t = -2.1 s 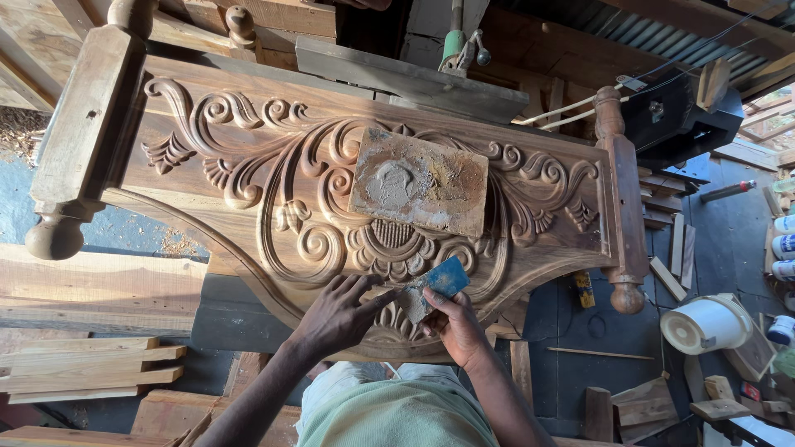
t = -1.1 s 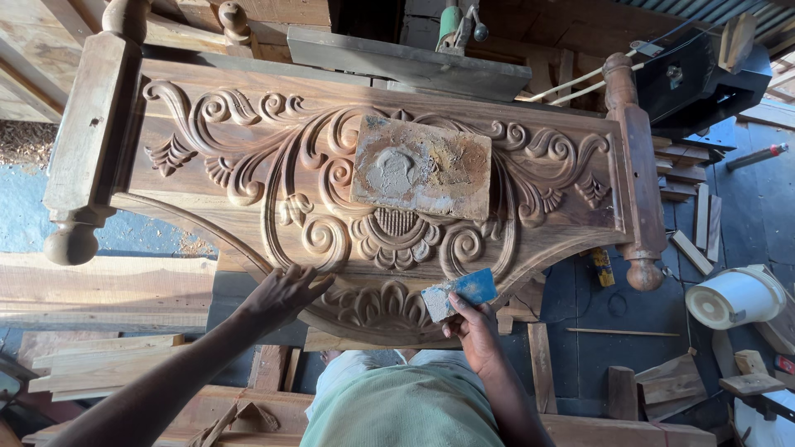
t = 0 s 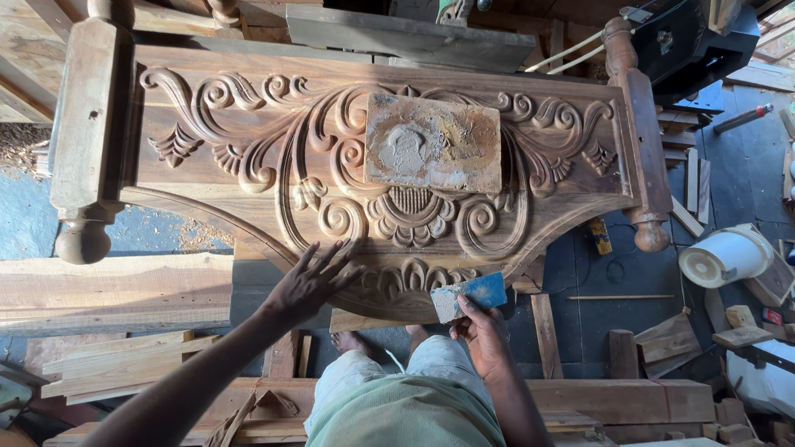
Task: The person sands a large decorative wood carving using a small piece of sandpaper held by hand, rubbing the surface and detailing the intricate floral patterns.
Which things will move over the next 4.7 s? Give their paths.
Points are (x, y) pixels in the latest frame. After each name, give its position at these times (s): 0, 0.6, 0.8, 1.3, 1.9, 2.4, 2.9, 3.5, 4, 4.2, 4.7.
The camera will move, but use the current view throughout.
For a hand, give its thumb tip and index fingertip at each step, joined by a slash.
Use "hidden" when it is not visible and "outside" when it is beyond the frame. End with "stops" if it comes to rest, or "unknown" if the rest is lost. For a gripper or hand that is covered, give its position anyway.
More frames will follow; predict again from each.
blue metal putty scraper: (468, 297) (495, 295) (509, 288) (519, 295) (498, 291) (510, 299) (503, 302) (507, 312) (457, 293) (436, 284) (498, 277)
left hand: (327, 288)/(363, 264) (329, 287)/(353, 256) (329, 292)/(351, 259) (315, 285)/(337, 263) (357, 262)/(307, 227) (325, 271)/(299, 228) (369, 274)/(366, 241) (339, 289)/(344, 262) (295, 306)/(295, 298) (330, 304)/(324, 300) (291, 289)/(305, 309)
right hand: (462, 299)/(459, 303) (490, 296)/(484, 296) (504, 291)/(498, 293) (515, 297)/(509, 300) (494, 295)/(487, 295) (506, 300)/(502, 302) (497, 303)/(493, 305) (500, 311)/(495, 314) (455, 305)/(456, 298) (438, 293)/(437, 288) (498, 287)/(496, 286)

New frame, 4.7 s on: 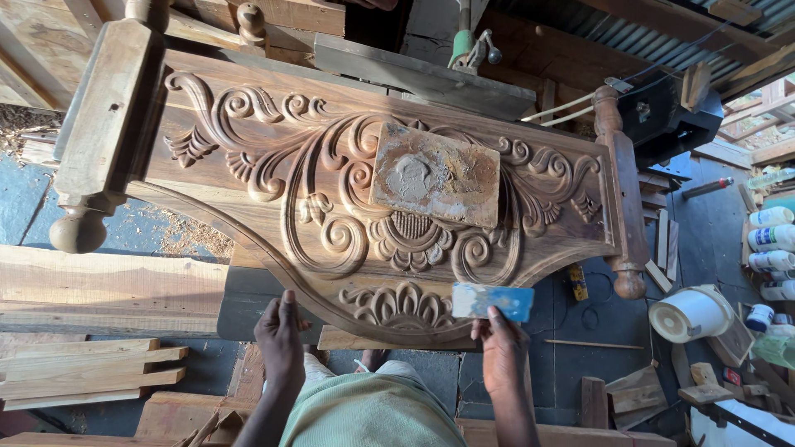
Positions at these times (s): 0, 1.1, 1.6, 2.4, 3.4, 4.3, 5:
blue metal putty scraper: (492, 302) (569, 305) (540, 271) (374, 261) (54, 203) (3, 211) outside
left hand: (291, 296)/(302, 317) (311, 305)/(314, 299) (275, 321)/(271, 316) (293, 312)/(300, 311) (78, 209)/(48, 199) outside outside
right hand: (492, 311)/(490, 310) (562, 318)/(581, 302) (535, 291)/(548, 266) (379, 284)/(375, 281) (412, 225)/(417, 196) (342, 296)/(330, 276) (345, 295)/(327, 279)

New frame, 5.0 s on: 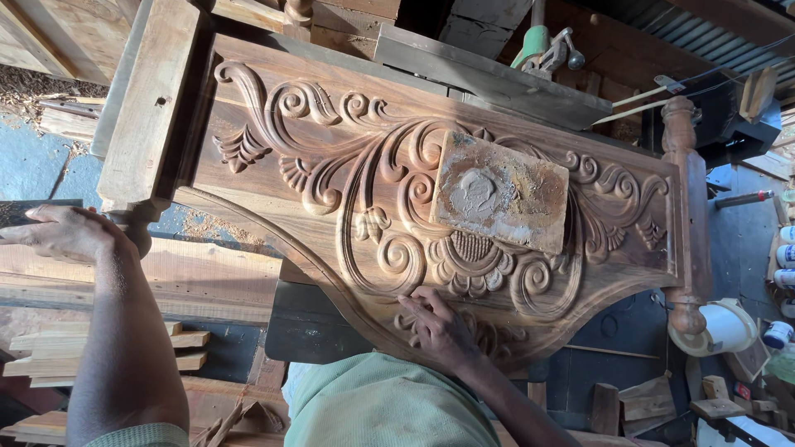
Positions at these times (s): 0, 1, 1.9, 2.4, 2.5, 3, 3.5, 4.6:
left hand: (31, 213)/(22, 217) (43, 218)/(18, 223) (52, 214)/(42, 215) (55, 213)/(19, 220) (54, 214)/(14, 219) (48, 213)/(20, 220) (53, 212)/(7, 225) (56, 215)/(10, 227)
right hand: (418, 316)/(401, 298) (417, 322)/(406, 290) (422, 326)/(401, 293) (415, 319)/(397, 300) (419, 316)/(401, 295) (408, 313)/(394, 293) (406, 303)/(388, 289) (395, 305)/(384, 266)

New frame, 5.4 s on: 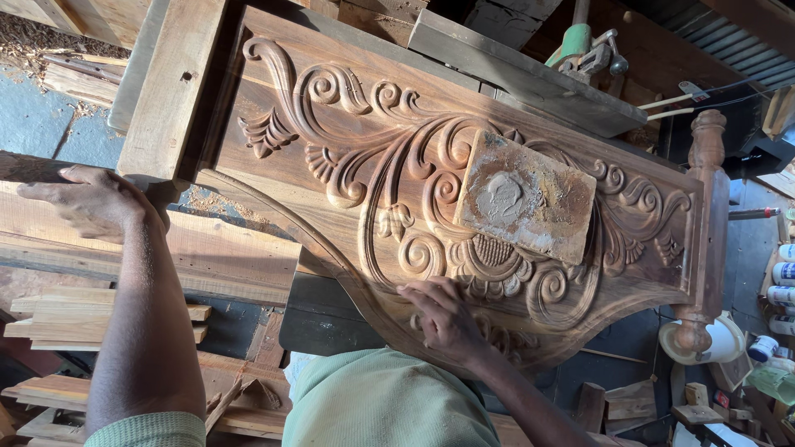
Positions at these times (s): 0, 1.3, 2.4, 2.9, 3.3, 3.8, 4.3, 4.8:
blue metal putty scraper: (50, 170) (33, 171) (36, 166) (35, 156) (60, 165) (44, 166) stops
right hand: (424, 307)/(403, 290) (415, 352)/(392, 295) (407, 305)/(382, 295) (486, 271)/(487, 244) (439, 294)/(423, 268) (380, 304)/(365, 289) (387, 299)/(370, 286) (403, 310)/(381, 291)

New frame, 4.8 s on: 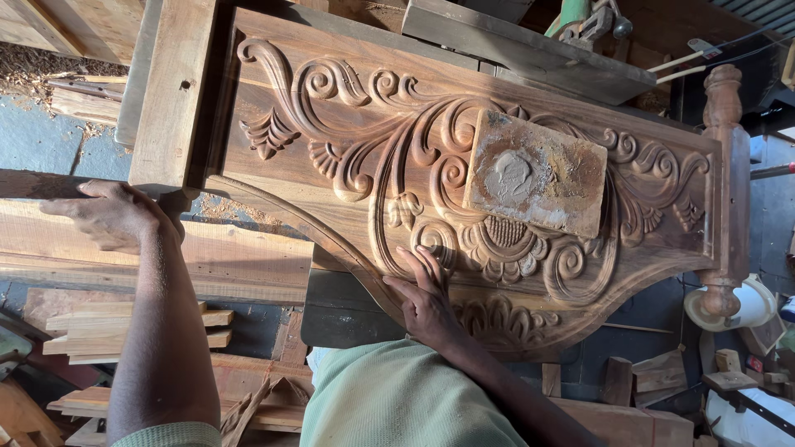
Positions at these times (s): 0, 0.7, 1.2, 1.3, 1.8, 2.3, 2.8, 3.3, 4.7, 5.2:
blue metal putty scraper: (52, 186) (54, 180) (57, 178) (61, 175) (61, 169) (61, 169) (66, 176) (61, 175) (53, 179) (61, 179)
left hand: (85, 192)/(41, 206) (87, 185)/(43, 201) (90, 181)/(46, 198) (85, 179)/(41, 198) (90, 175)/(48, 194) (91, 176)/(51, 194) (92, 182)/(46, 195) (90, 181)/(48, 195) (86, 187)/(41, 198) (90, 185)/(50, 198)
right hand: (412, 297)/(388, 281) (419, 292)/(392, 287) (398, 283)/(379, 279) (406, 285)/(380, 276) (420, 291)/(408, 276) (424, 290)/(384, 279) (422, 287)/(381, 281) (417, 297)/(403, 276) (420, 318)/(422, 289) (430, 323)/(412, 299)

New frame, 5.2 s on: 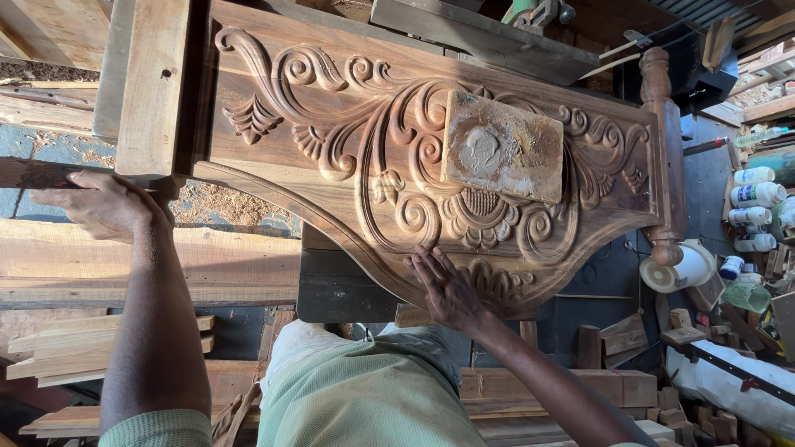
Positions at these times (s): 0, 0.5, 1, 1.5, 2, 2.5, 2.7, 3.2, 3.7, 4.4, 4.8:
blue metal putty scraper: (45, 175) (47, 180) (48, 176) (51, 174) (53, 178) (42, 177) (46, 178) (85, 203) (492, 269) (490, 179) (487, 187)
left hand: (76, 181)/(33, 196) (75, 184)/(28, 198) (73, 183)/(24, 195) (75, 183)/(27, 197) (73, 184)/(22, 192) (78, 181)/(31, 196) (81, 180)/(36, 198) (117, 205)/(75, 213) (443, 303)/(434, 305) (329, 286)/(328, 283) (111, 184)/(134, 194)
right hand: (430, 286)/(414, 260) (432, 271)/(402, 258) (432, 268)/(389, 260) (442, 278)/(405, 262) (434, 274)/(409, 255) (424, 283)/(417, 275) (384, 291)/(369, 265) (452, 299)/(466, 272) (496, 287)/(494, 268) (518, 190)/(485, 175) (520, 195)/(492, 180)

